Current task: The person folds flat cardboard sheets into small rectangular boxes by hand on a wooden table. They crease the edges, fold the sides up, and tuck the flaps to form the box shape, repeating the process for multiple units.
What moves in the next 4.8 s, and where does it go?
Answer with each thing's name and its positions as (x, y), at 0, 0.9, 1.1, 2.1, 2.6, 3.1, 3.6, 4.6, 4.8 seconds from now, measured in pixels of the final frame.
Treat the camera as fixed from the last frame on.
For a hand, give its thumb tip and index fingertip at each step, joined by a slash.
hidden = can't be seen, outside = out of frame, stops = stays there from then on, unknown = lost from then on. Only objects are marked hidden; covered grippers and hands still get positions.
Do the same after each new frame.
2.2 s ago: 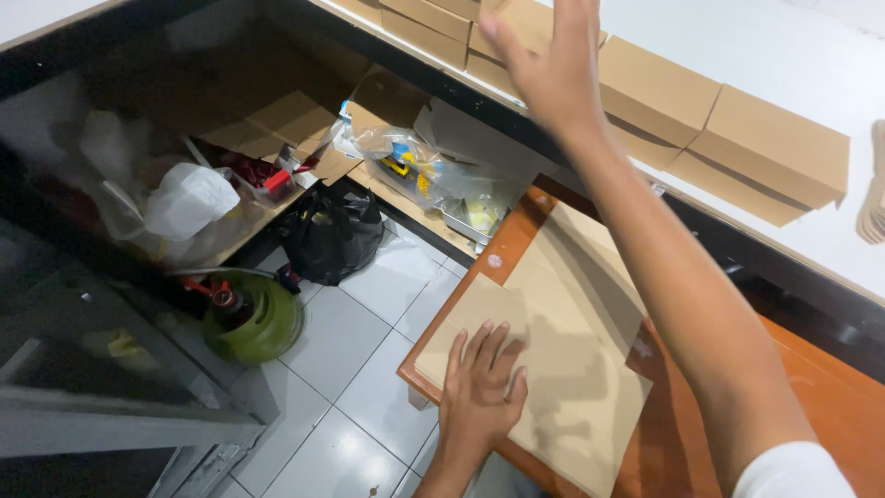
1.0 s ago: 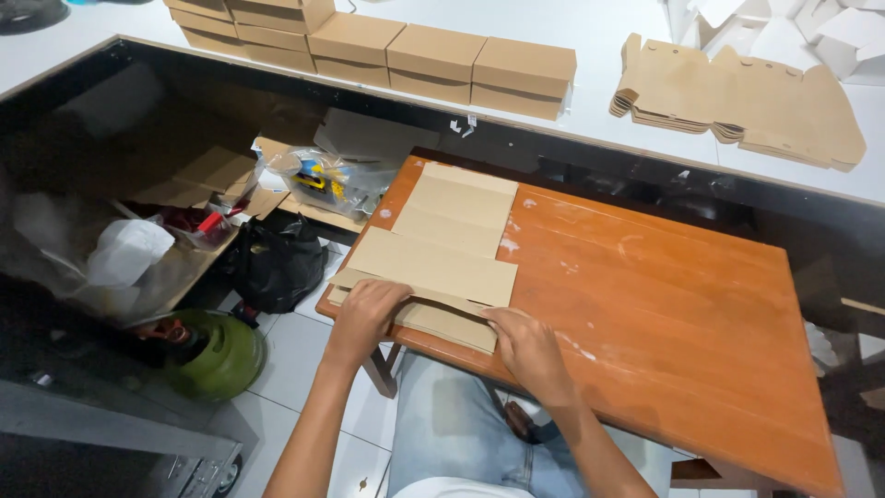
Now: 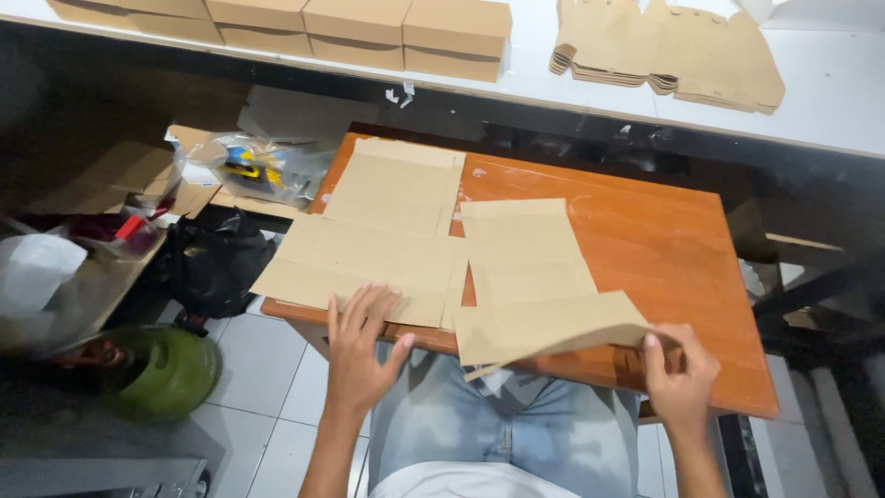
brown cardboard box blank: (536, 293) (567, 282) (565, 282) (569, 299) (567, 285) (564, 283) (562, 286) (562, 286) (572, 288)
left hand: (416, 336)/(408, 299) (533, 320)/(540, 287) (539, 329)/(542, 288) (508, 374)/(533, 315) (516, 300)/(506, 258) (511, 308)/(515, 276) (508, 305)/(514, 273) (544, 320)/(535, 282) (541, 316)/(547, 274)
right hand: (651, 333)/(648, 329) (524, 369)/(543, 316) (594, 371)/(610, 324) (600, 380)/(597, 346) (620, 308)/(617, 298) (535, 310)/(542, 276) (583, 308)/(592, 278) (614, 302)/(626, 275) (625, 311)/(656, 270)

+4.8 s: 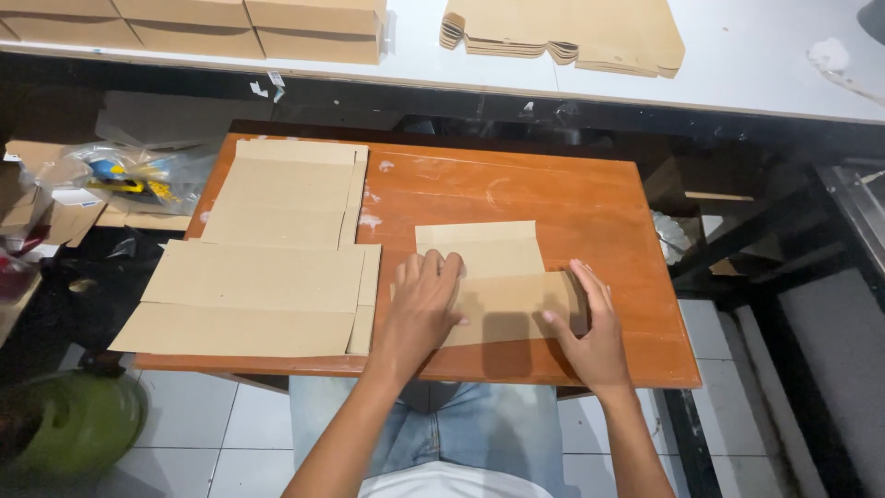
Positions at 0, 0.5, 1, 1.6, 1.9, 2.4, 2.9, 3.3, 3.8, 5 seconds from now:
brown cardboard box blank: (491, 288) (496, 301) (500, 292) (497, 298) (499, 298) (494, 297) (503, 299) (491, 316) (494, 321) (499, 324)
left hand: (460, 323)/(459, 279) (431, 360)/(450, 332) (440, 410)/(469, 404) (491, 384)/(493, 333) (518, 232)/(510, 196) (458, 202)/(449, 194) (465, 211)/(462, 199) (459, 281)/(474, 256) (461, 278)/(461, 244) (478, 269)/(468, 247)
right hand: (544, 307)/(572, 259) (541, 385)/(538, 361) (519, 240)/(523, 184) (498, 226)/(500, 203) (504, 223)/(497, 207) (510, 216)/(503, 202) (531, 211)/(531, 183) (524, 280)/(527, 282) (463, 268)/(463, 234) (546, 306)/(558, 259)

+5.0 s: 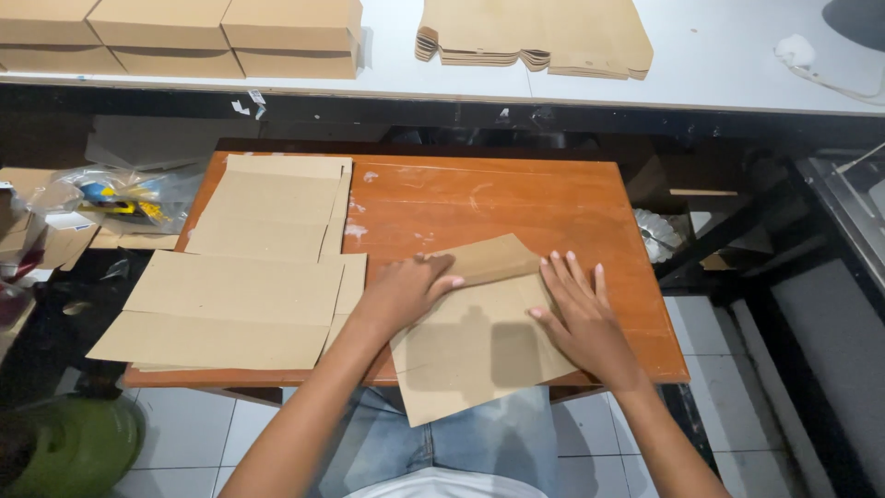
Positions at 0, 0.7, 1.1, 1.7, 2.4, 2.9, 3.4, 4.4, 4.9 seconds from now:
brown cardboard box blank: (484, 332) (470, 311) (475, 291) (492, 279) (487, 282) (485, 280) (498, 286) (482, 290) (479, 285)
left hand: (460, 279)/(450, 257) (442, 231)/(426, 205) (445, 255)/(441, 222) (432, 374)/(413, 329) (454, 391)/(461, 375) (449, 388)/(461, 379) (456, 387)/(455, 374) (460, 373)/(452, 339) (458, 368)/(455, 346)
right hand: (530, 312)/(539, 265) (513, 395)/(534, 373) (465, 395)/(457, 341) (456, 385)/(469, 322) (445, 382)/(445, 326) (453, 393)/(460, 329) (495, 393)/(472, 378) (444, 364)/(435, 316) (446, 353)/(432, 314)

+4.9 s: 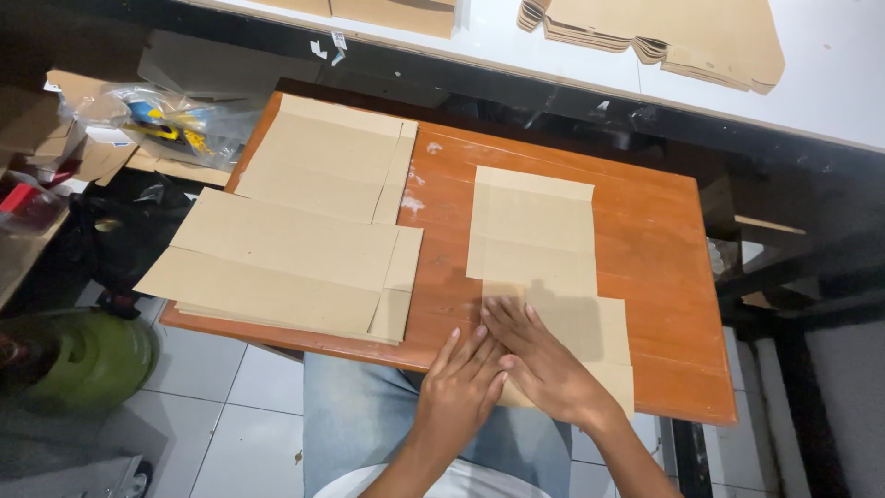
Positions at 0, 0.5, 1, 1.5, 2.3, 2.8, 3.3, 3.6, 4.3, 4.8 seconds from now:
brown cardboard box blank: (542, 288) (544, 293) (543, 304) (539, 306) (541, 314) (536, 329) (540, 332) stops
left hand: (505, 370)/(504, 346) (507, 372)/(504, 347) (500, 328)/(471, 277) (514, 340)/(503, 293) (515, 338)/(505, 297) (511, 328)/(480, 274) (535, 319)/(509, 267) (535, 326)/(509, 285) (532, 324)/(505, 285) (531, 325)/(506, 277)
right hand: (497, 354)/(484, 308) (492, 314)/(493, 270) (515, 418)/(507, 353) (535, 407)/(511, 353) (496, 289)/(479, 261) (500, 275)/(501, 238) (533, 261)/(516, 243) (488, 267)/(470, 242) (476, 257)/(478, 228) (457, 211)/(473, 177)

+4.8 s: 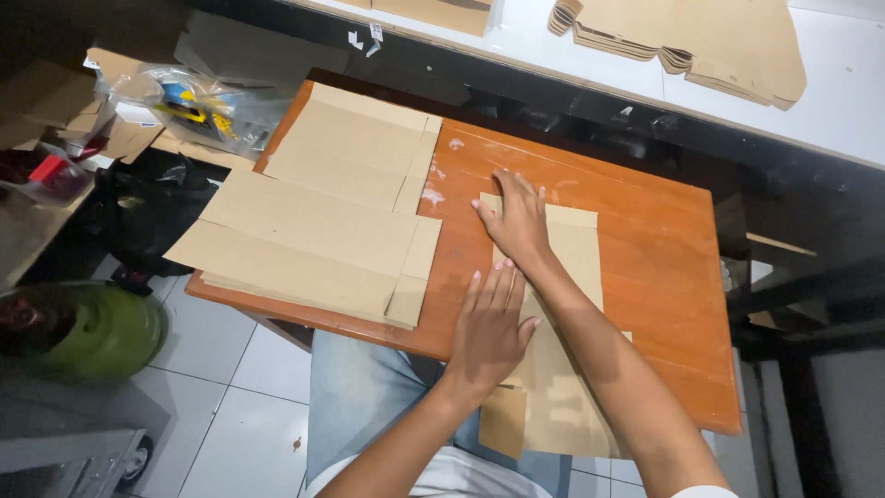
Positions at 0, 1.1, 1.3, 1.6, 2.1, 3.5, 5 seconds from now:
left hand: (542, 321)/(519, 273) (541, 319)/(521, 279) (541, 317)/(520, 272) (543, 316)/(520, 272) (551, 309)/(523, 277) (563, 232)/(573, 216) (567, 236)/(566, 219)
right hand: (475, 207)/(492, 175) (481, 221)/(500, 196) (527, 201)/(533, 173) (575, 240)/(610, 193) (575, 241)/(571, 204) (569, 262)/(617, 217) (573, 261)/(575, 244)

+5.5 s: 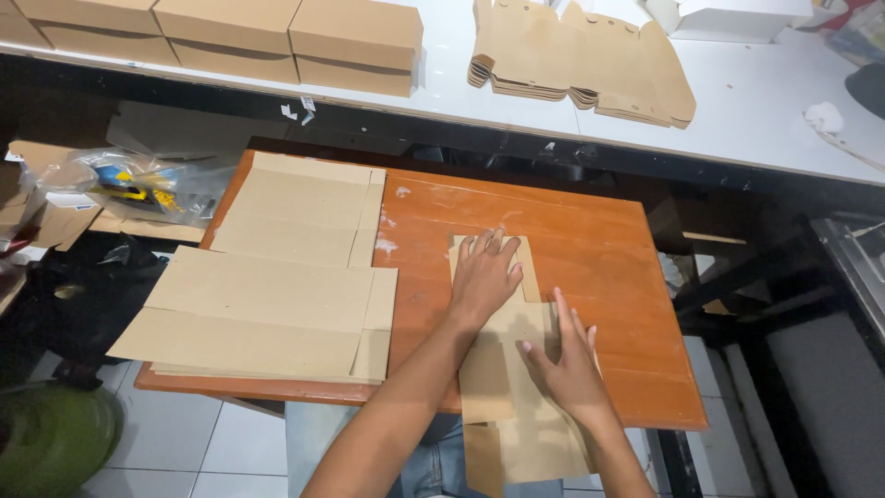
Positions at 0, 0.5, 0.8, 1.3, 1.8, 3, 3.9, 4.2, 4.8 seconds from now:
left hand: (518, 263)/(517, 242) (537, 289)/(538, 256) (543, 292)/(536, 254) (540, 303)/(535, 253) (542, 299)/(534, 251) (539, 281)/(527, 268) (552, 335)/(557, 284) (551, 337)/(557, 286) (515, 401)/(515, 354)
right hand: (524, 339)/(557, 289) (547, 324)/(538, 304) (519, 334)/(535, 301) (545, 400)/(546, 364) (566, 372)/(606, 337) (558, 361)/(594, 326) (550, 374)/(554, 332) (574, 433)/(575, 391) (607, 434)/(658, 422)

